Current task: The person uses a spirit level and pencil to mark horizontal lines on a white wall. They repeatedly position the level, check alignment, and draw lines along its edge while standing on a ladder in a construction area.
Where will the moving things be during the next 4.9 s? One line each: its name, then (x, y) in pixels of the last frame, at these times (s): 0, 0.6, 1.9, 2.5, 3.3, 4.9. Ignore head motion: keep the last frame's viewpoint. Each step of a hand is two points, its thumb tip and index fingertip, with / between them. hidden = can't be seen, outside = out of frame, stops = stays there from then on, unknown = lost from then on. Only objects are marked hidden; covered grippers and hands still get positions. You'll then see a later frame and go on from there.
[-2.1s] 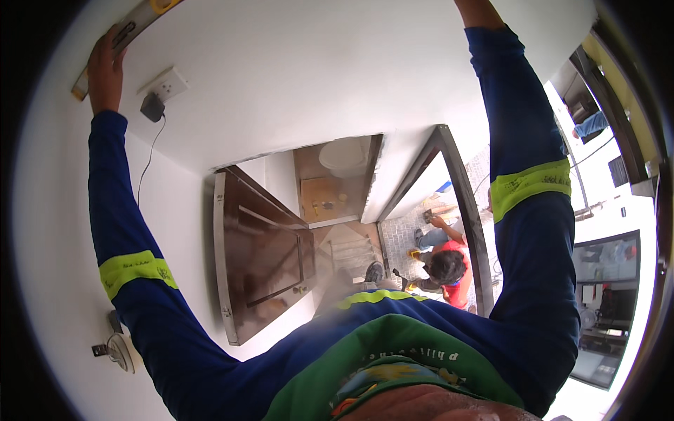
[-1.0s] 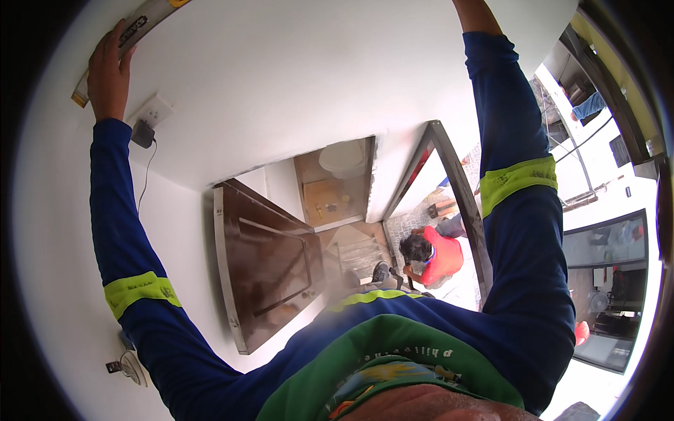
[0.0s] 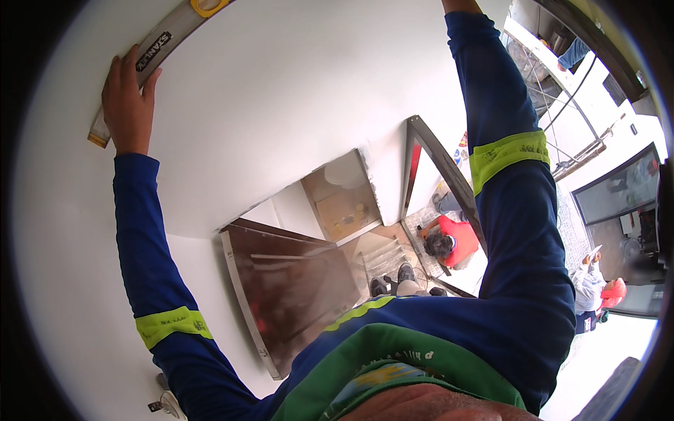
silver and yellow spirit level: (209, 5) (202, 3) (183, 24) (215, 7) outside (103, 124)
left hand: (155, 64)/(136, 45) (150, 69)/(130, 49) (151, 74)/(131, 51) (160, 69)/(139, 47) (162, 67)/(156, 38) (156, 66)/(156, 39)

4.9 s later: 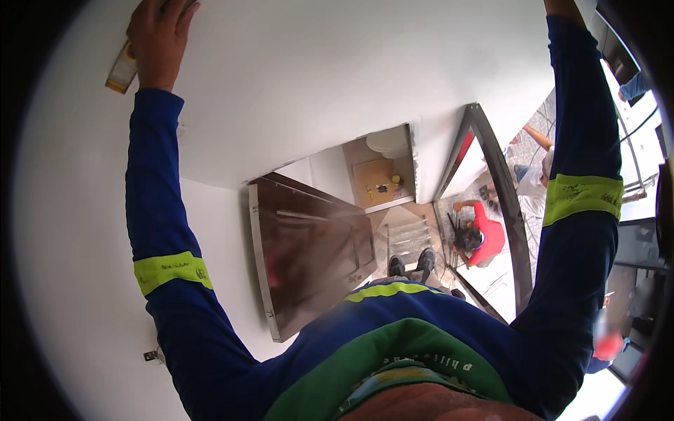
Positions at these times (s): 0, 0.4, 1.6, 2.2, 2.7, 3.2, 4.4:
silver and yellow spirit level: (123, 68) outside outside (124, 63) (117, 67) (115, 64) outside
left hand: (191, 6)/outside (190, 4)/outside outside outside outside outside outside

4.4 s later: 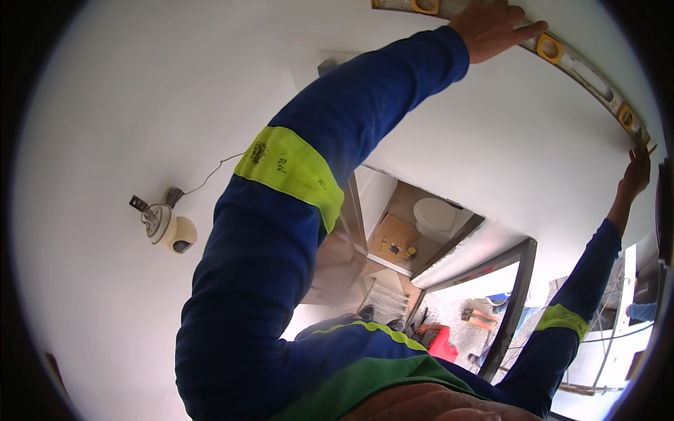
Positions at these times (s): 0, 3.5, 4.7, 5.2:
silver and yellow spirit level: (549, 47) (284, 10) outside outside
yellow pencil: (651, 149) hidden (577, 112) (413, 299)
right hand: (642, 148)/(642, 141) (577, 65)/(575, 61) (572, 91)/(577, 85) (398, 309)/(408, 296)

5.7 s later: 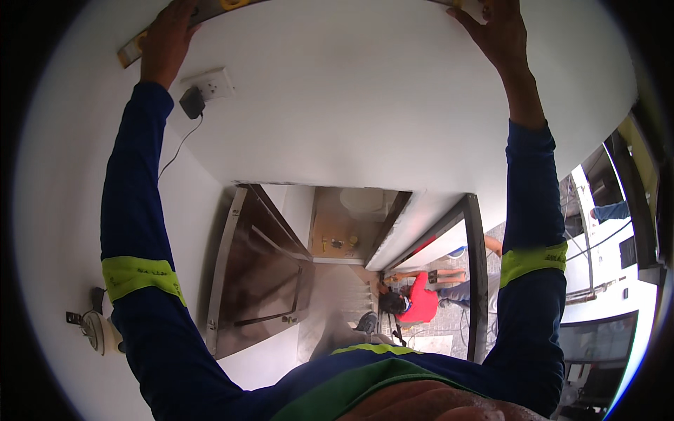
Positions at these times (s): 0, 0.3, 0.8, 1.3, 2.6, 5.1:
silver and yellow spirit level: (234, 3) outside outside outside outside (231, 1)
yellow pencil: (435, 149) outside outside outside outside hidden
left hand: (196, 21)/outside (199, 21)/outside (204, 20)/outside (207, 18)/outside (210, 3)/outside (196, 14)/outside
right hand: (457, 11)/outside (450, 4)/outside (456, 5)/outside (464, 11)/outside (476, 9)/outside (471, 15)/outside

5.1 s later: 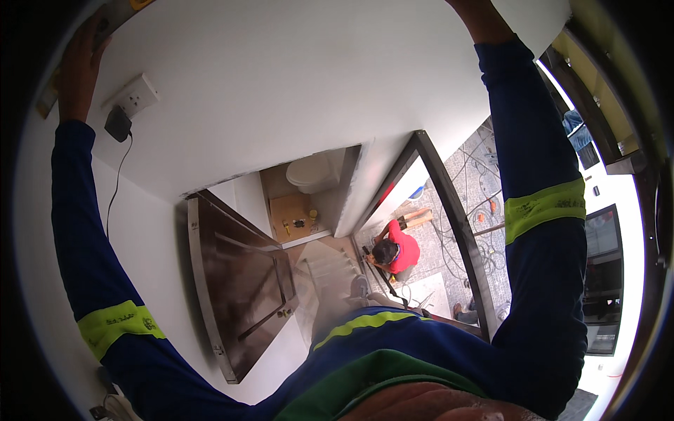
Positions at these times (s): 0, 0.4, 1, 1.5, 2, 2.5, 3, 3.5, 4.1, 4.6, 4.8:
silver and yellow spirit level: (138, 4) (46, 104) outside outside outside outside outside (140, 5) outside (410, 197) (396, 235)
yellow pencil: hidden hidden outside outside outside outside (457, 30) (350, 202) hidden hidden hidden
right hand: outside outside outside outside outside outside (447, 44)/(444, 29) (355, 220)/(350, 212) (385, 243)/(379, 239) (425, 226)/(426, 194) (408, 244)/(414, 216)

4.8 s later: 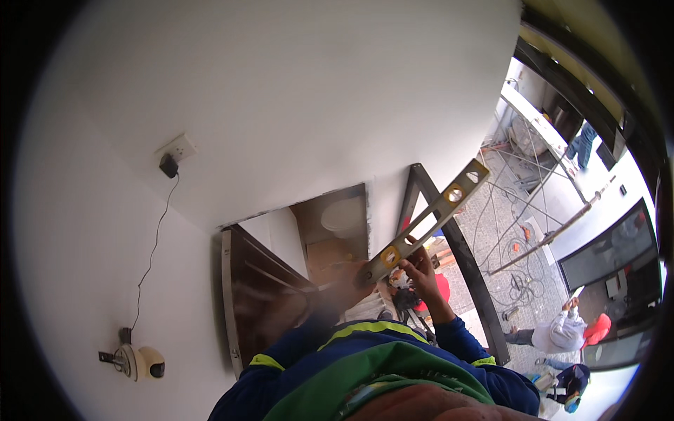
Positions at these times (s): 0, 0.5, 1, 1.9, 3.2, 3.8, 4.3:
silver and yellow spirit level: (391, 256) (429, 254) (542, 295) (444, 301) (336, 135) (204, 90) (199, 95)
yellow pencil: hidden hidden hidden hidden (467, 166) (337, 88) (324, 88)
left hand: (376, 288)/(371, 265) (383, 269)/(379, 226) (357, 399)/(369, 411) (406, 312)/(411, 290) (287, 169)/(269, 134) (184, 112)/(133, 130) (178, 117)/(132, 133)
right hand: (399, 262)/(408, 238) (426, 262)/(425, 250) (550, 303)/(546, 286) (448, 315)/(467, 291) (496, 144)/(487, 133) (336, 47)/(338, 43) (314, 53)/(330, 44)

